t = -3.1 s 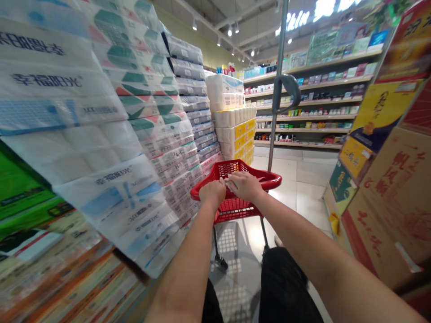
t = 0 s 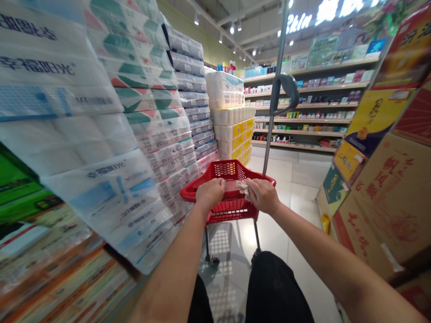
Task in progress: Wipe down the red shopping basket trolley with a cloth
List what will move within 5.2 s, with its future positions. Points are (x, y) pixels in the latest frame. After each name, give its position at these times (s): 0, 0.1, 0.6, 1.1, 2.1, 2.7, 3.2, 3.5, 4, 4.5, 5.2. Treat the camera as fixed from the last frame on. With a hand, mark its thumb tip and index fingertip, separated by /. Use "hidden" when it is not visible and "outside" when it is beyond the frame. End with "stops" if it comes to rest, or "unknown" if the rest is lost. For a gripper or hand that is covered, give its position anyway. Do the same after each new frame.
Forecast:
crumpled white cloth: (243, 187) (244, 186) (248, 183) (238, 186) (243, 191) (252, 191) (257, 184) (255, 187) (256, 180) (249, 190) (244, 193)
right hand: (247, 186)/(246, 183) (248, 184)/(248, 183) (250, 182)/(252, 185) (243, 185)/(244, 188) (249, 190)/(246, 188) (259, 191)/(252, 185) (266, 182)/(256, 180) (252, 182)/(256, 190) (269, 184)/(260, 181) (250, 185)/(255, 192) (248, 192)/(247, 189)

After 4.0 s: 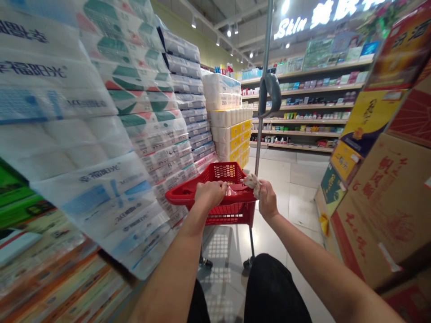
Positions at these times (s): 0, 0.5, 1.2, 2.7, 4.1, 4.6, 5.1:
crumpled white cloth: (253, 182) (246, 193) (240, 195) (244, 183) (237, 186) hidden hidden
left hand: (227, 182)/(223, 189) (228, 182)/(225, 188) (229, 182)/(225, 188) (222, 182)/(219, 188) (220, 183)/(217, 187) (221, 184)/(218, 187) (218, 187)/(216, 190)
right hand: (265, 186)/(257, 183) (246, 187)/(251, 194) (244, 194)/(243, 191) (244, 181)/(248, 184) (238, 183)/(235, 184) (234, 178)/(234, 181) (229, 181)/(230, 183)

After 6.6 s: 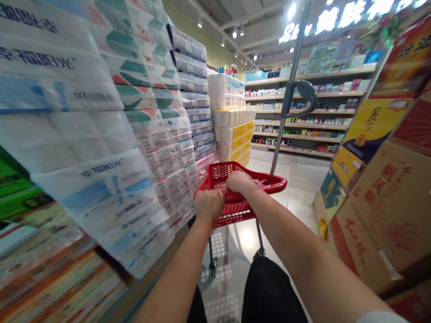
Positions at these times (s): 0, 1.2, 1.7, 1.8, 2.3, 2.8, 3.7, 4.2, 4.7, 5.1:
red shopping basket trolley: (235, 203) (239, 207) (245, 204) (243, 203) (240, 201) stops
crumpled white cloth: hidden (242, 195) (245, 197) (240, 196) (229, 191) hidden hidden (199, 190) (219, 195) (219, 198)
left hand: (220, 190)/(216, 197) (235, 194)/(237, 185) (240, 193)/(234, 190) (236, 193)/(231, 187) (230, 190)/(223, 196) (230, 192)/(224, 194) (229, 194)/(223, 196) (222, 202)/(223, 191) (220, 191)/(215, 192) (220, 189)/(214, 197)

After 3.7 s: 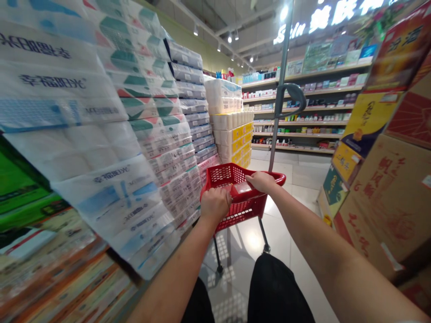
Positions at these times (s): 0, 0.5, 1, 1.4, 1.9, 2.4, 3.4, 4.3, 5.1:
crumpled white cloth: hidden (199, 190) (218, 195) (219, 198) (218, 196) (219, 195) (222, 189) hidden hidden
left hand: (227, 193)/(223, 195) (221, 201)/(222, 191) (219, 190)/(215, 193) (219, 189)/(214, 197) (217, 190)/(212, 199) (218, 191)/(214, 197) (225, 192)/(224, 185) (228, 183)/(224, 181) (229, 183)/(225, 183)

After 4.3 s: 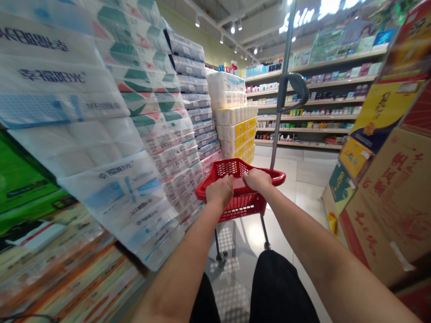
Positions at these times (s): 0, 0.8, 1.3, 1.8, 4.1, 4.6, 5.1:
crumpled white cloth: hidden hidden (223, 177) hidden (238, 179) stops
left hand: (231, 179)/(227, 178) (233, 180)/(229, 180) (224, 176)/(222, 178) (216, 170)/(216, 165) (231, 175)/(227, 183) stops
right hand: (244, 172)/(248, 177) (243, 173)/(248, 177) (243, 175)/(243, 179) (225, 185)/(226, 182) (235, 173)/(242, 178) (236, 175)/(241, 179) (238, 176)/(240, 177)

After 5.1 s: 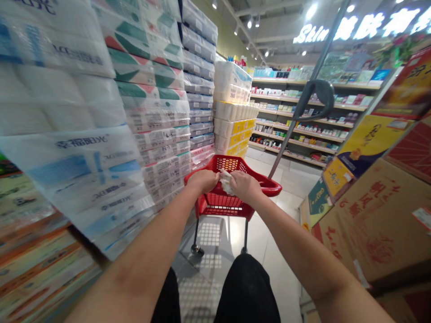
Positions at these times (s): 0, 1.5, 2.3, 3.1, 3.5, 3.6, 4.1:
crumpled white cloth: (226, 182) (234, 180) (234, 188) (226, 188) (225, 183) (224, 190) (239, 188)
left hand: (220, 176)/(213, 181) (228, 175)/(225, 181) stops
right hand: (230, 176)/(231, 178) (240, 182)/(240, 181) (240, 189)/(241, 181) (230, 192)/(229, 180) (228, 186)/(227, 179) (228, 194)/(225, 182) (243, 194)/(241, 183)

